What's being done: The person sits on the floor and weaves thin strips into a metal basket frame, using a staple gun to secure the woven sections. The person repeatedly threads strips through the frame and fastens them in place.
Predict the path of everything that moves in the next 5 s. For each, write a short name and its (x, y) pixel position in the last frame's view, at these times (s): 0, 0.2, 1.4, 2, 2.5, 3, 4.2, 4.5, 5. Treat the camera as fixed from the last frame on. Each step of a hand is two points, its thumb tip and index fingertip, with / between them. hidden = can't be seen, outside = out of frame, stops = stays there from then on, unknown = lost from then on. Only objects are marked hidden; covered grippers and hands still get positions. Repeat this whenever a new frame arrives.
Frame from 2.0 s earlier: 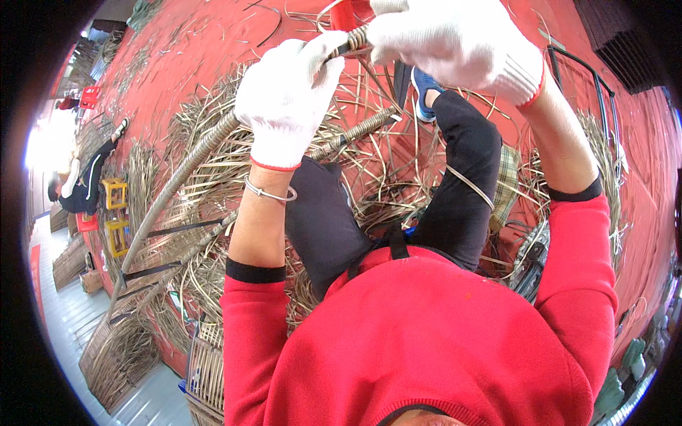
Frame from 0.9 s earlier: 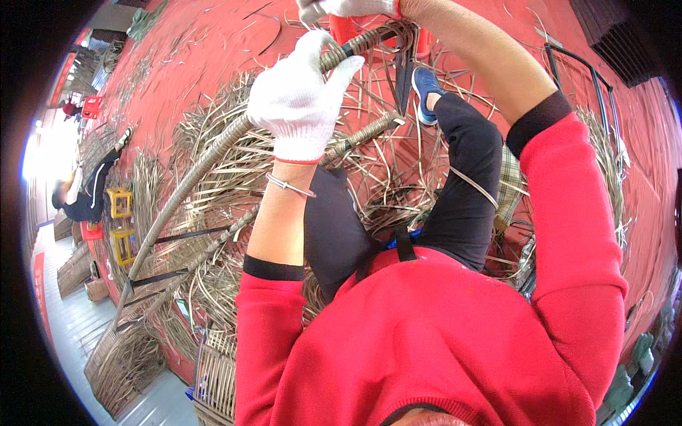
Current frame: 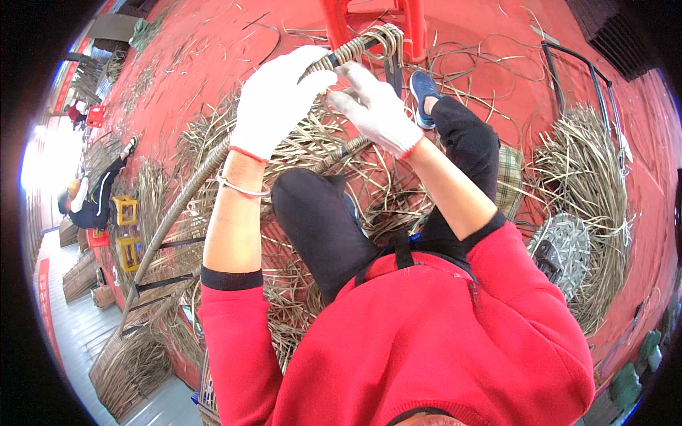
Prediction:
metal basket frame with woven strips: (202, 213) (202, 211) (210, 197) (202, 172) (225, 162) (234, 135) (240, 126) (239, 143) (242, 139)
thin brown weaving strip: (325, 69) (330, 70) (326, 27) (322, 57) (341, 67) (335, 64) (299, 94) (276, 91) (292, 145)
left hand: (330, 76)/(322, 60) (326, 76)/(320, 59) (324, 58)/(315, 41) (311, 49)/(302, 37) (338, 113)/(326, 97) (335, 98)/(333, 101) (265, 111)/(262, 97) (268, 114)/(263, 101) (266, 139)/(255, 122)
right hand: (330, 98)/(328, 79) (326, 89)/(332, 82) outside (327, 72)/(324, 71) (340, 108)/(342, 109) (348, 106)/(344, 100) (348, 137)/(333, 128) (385, 95)/(395, 86) (329, 156)/(322, 156)

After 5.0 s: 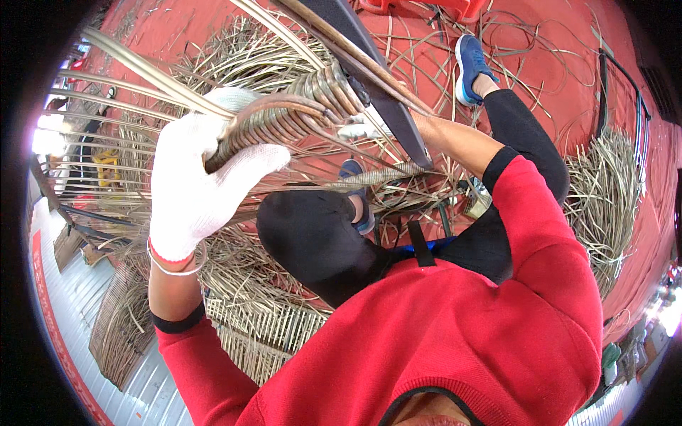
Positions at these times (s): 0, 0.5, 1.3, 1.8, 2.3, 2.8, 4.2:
metal basket frame with woven strips: (229, 160) (236, 165) (209, 198) (225, 188) (228, 179) (237, 181) (239, 166)
thin brown weaving strip: (298, 106) (316, 123) (365, 127) (375, 138) (363, 131) (361, 118) (387, 138)
left hand: (272, 157)/(250, 124) (290, 165)/(273, 121) (342, 142)/(316, 102) (375, 125)/(369, 96) (380, 142)/(361, 111) (387, 136)/(361, 108) (367, 99)/(381, 117)
right hand: (346, 126)/(335, 122) (394, 161)/(393, 159) (381, 177)/(385, 189) (388, 136)/(388, 155) (359, 123)/(364, 138) (361, 96)/(362, 113) (389, 150)/(389, 140)

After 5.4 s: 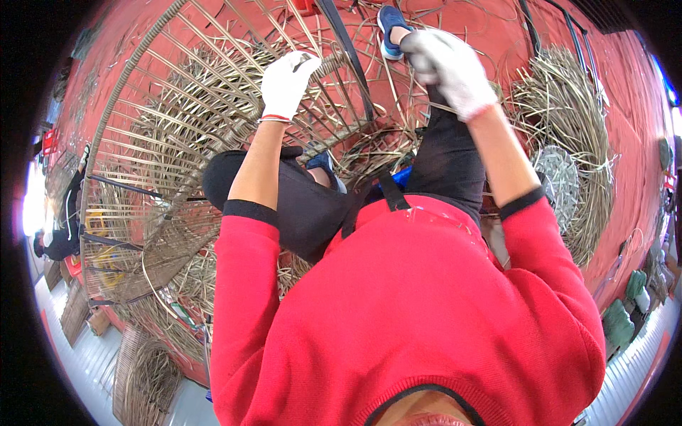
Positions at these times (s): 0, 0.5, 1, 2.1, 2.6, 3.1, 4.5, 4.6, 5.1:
metal basket frame with woven strips: (213, 144) (216, 143) (205, 143) (207, 149) (211, 147) (206, 148) (203, 145) (195, 146) (203, 131)
thin brown weaving strip: (322, 64) (322, 63) (318, 57) (315, 57) (318, 59) (316, 59) (313, 80) (314, 77) hidden
black staple gun: (541, 190) (537, 193) (565, 181) (358, 98) (359, 103) (353, 98) (541, 185) stops
left hand: (318, 61)/(311, 62) (313, 59)/(308, 59) (320, 54)/(308, 60) (316, 47)/(310, 56) (317, 48)/(309, 56) (313, 46)/(309, 54) (299, 103)/(297, 77) (285, 107)/(290, 82) (280, 92)/(275, 75)
right hand: (421, 52)/(413, 57) (528, 191)/(552, 198) (553, 179)/(555, 180) (350, 132)/(361, 106) (349, 130)/(356, 115) (350, 125)/(355, 100) (542, 164)/(557, 160) (524, 130)/(529, 118) (413, 118)/(410, 108)

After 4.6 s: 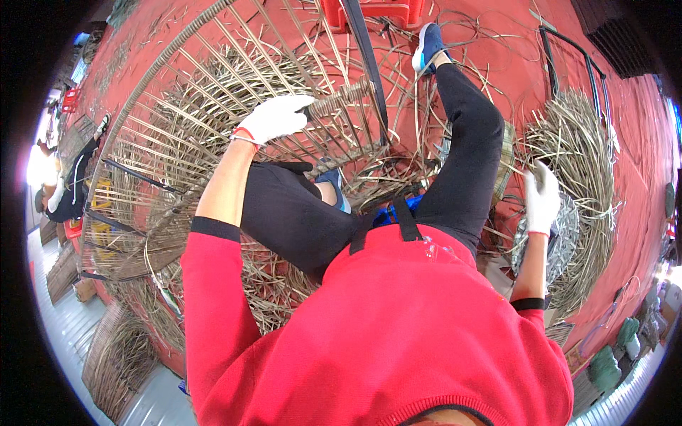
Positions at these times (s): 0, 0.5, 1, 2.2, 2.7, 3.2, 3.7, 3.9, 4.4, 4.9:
metal basket frame with woven strips: (213, 144) (223, 131) (240, 118) (213, 117) (210, 141) (204, 136) (207, 125) stops
thin brown weaving strip: (336, 98) hidden hidden hidden (307, 59) (293, 64) stops
small metal knife: hidden hidden hidden hidden (470, 70) (317, 77) (306, 72) (308, 73) (306, 76) (302, 82)
left hand: (304, 122)/(313, 99) (302, 106)/(300, 89) (285, 113)/(282, 98) (279, 98)/(269, 85) (287, 86)/(278, 69) (290, 72)/(276, 64) (284, 67)/(273, 63) (284, 66)/(273, 60) (288, 67)/(273, 61) (288, 70)/(272, 62)
right hand: (530, 173)/(537, 162) (424, 152)/(422, 142) (492, 187)/(491, 183) (456, 164)/(453, 162) (484, 108)/(476, 87) (329, 90)/(316, 68) (319, 90)/(309, 70) (323, 92)/(313, 73) (318, 95)/(305, 75) (306, 97)/(296, 74)

